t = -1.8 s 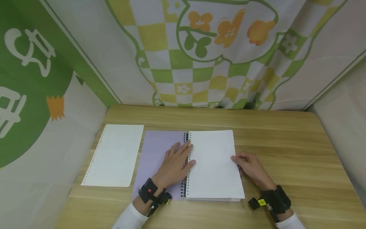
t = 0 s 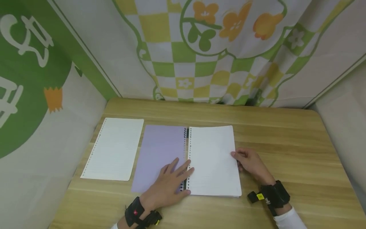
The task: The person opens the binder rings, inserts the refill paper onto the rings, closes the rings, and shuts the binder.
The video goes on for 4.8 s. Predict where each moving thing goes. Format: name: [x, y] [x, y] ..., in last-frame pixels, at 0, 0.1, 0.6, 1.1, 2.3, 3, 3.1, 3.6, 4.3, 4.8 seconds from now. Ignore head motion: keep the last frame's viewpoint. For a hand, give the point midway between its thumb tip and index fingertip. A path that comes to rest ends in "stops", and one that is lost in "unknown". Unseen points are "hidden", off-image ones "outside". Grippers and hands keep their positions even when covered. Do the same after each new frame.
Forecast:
white punched refill sheet: [114, 148] [114, 148] [114, 148] [114, 148] [114, 148] [115, 152] [115, 151] [115, 151] [118, 150] [148, 155]
left hand: [187, 177] [187, 178] [187, 178] [160, 158] [99, 144] [92, 146] [92, 146] [89, 145] [96, 143] [127, 146]
right hand: [225, 153] [225, 154] [226, 149] [188, 144] [125, 185] [125, 188] [125, 188] [125, 185] [139, 147] [165, 148]

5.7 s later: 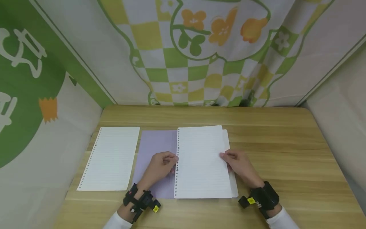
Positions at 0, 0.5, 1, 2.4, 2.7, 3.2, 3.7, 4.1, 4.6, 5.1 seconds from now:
white punched refill sheet: [202, 162] [211, 161] stops
left hand: [173, 158] [181, 149] [185, 147] [182, 168] [184, 177] unknown
right hand: [214, 155] [222, 156] [221, 155] [221, 155] [221, 155] [221, 156] [210, 142] [167, 148] [128, 187] [124, 197]

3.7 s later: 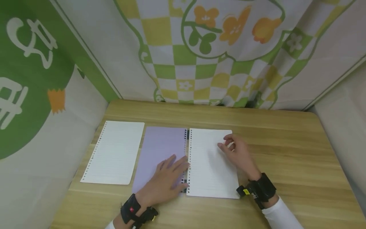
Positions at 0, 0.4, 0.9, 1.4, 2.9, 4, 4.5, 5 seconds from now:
white punched refill sheet: [114, 152] [114, 152] [114, 152] [114, 152] [114, 152] [154, 156] [182, 159] [202, 161]
left hand: [182, 171] [141, 150] [101, 147] [95, 148] [87, 148] [128, 146] [154, 153] [174, 156]
right hand: [215, 142] [171, 146] [131, 182] [127, 192] [134, 166] [169, 155] [195, 153] [216, 154]

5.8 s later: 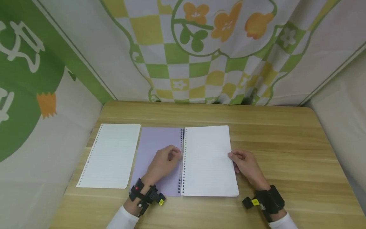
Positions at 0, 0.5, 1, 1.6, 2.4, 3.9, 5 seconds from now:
left hand: [176, 153] [184, 145] [185, 145] [185, 143] [185, 173] [123, 153] [88, 151]
right hand: [223, 154] [223, 155] [224, 154] [224, 154] [224, 152] [167, 156] [123, 194]

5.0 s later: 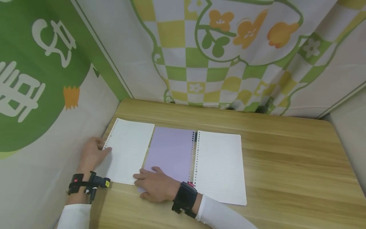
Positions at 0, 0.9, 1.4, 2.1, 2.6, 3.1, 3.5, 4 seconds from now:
white punched refill sheet: [126, 151] [122, 151] [128, 151] [161, 159] [192, 162] [212, 165] [221, 166] [221, 167]
left hand: [103, 145] [97, 144] [105, 146] [138, 150] [164, 154] [183, 156] [189, 156] [196, 150]
right hand: [134, 189] [139, 170] [152, 153] [179, 155] [208, 159] [227, 160] [234, 162] [235, 162]

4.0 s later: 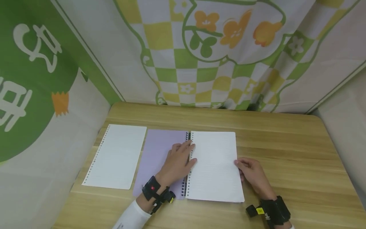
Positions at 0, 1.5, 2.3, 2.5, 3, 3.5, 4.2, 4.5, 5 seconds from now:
left hand: [189, 151] [187, 174] [188, 182] [186, 180] [140, 152] [110, 146] [100, 147] [96, 147] [90, 148]
right hand: [228, 160] [228, 160] [233, 157] [227, 155] [176, 154] [137, 176] [127, 195] [127, 195] [129, 186]

